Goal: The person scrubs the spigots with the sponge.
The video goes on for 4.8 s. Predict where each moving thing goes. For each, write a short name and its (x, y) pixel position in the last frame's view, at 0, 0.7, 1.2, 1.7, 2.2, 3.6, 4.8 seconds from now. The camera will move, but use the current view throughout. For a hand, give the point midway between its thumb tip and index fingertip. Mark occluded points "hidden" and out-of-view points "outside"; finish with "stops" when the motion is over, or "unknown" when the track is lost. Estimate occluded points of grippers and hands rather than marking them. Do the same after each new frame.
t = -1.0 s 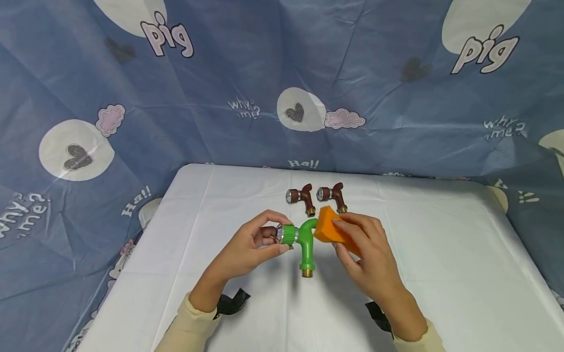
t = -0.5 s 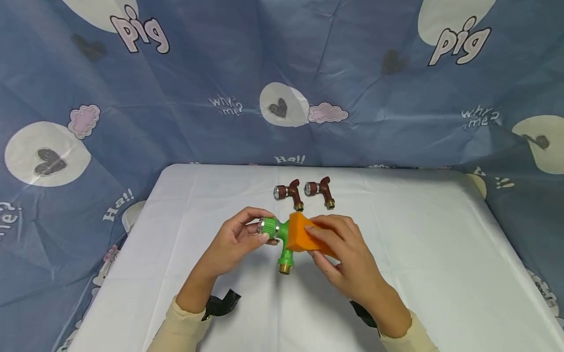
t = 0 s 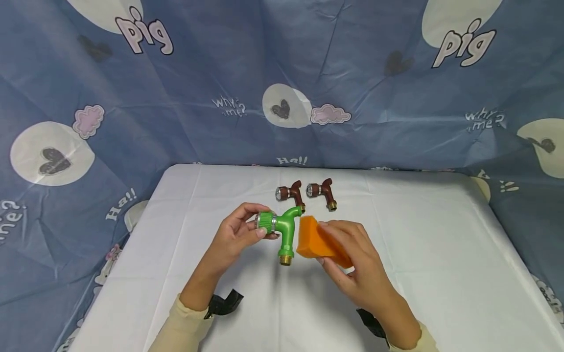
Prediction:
green spigot: (285, 224) (284, 224) (282, 228) (284, 234) (281, 232) (287, 229) (293, 245)
orange sponge: (318, 242) (310, 243) (307, 247) (306, 252) (303, 245) (319, 235) (314, 249)
left hand: (263, 221) (261, 221) (259, 223) (268, 231) (281, 240) (279, 245) (284, 260)
right hand: (313, 241) (307, 249) (304, 252) (301, 257) (300, 250) (311, 243) (312, 251)

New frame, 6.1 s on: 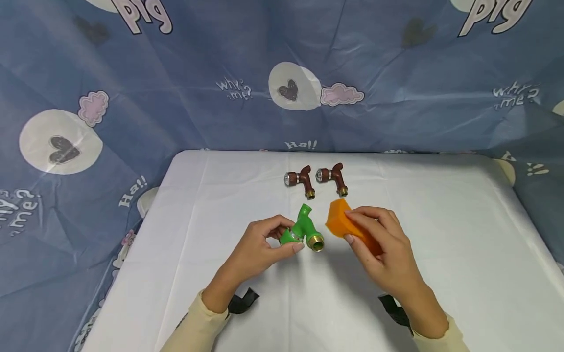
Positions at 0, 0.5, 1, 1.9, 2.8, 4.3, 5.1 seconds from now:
green spigot: (303, 226) (296, 214) (282, 201) (274, 197) (281, 203) (269, 182) (270, 180)
orange sponge: (346, 225) (331, 239) (302, 244) (309, 234) (308, 235) (363, 244) (357, 252)
left hand: (295, 240) (291, 231) (284, 214) (284, 196) (293, 205) (257, 183) (258, 181)
right hand: (339, 226) (332, 247) (303, 248) (302, 228) (310, 236) (357, 243) (350, 250)

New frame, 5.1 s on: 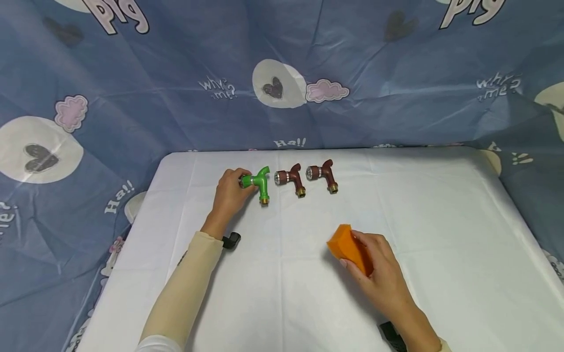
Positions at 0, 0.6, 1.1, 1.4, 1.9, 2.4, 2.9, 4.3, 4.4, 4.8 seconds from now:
orange sponge: (348, 248) (345, 248) (343, 247) (345, 248) (353, 244) (359, 240) (365, 237) (375, 235) stops
left hand: (247, 181) (247, 180) (248, 180) (249, 180) (245, 178) (236, 187) stops
right hand: (341, 247) (338, 248) (337, 250) (338, 251) (350, 255) (355, 252) (361, 247) (370, 243) stops

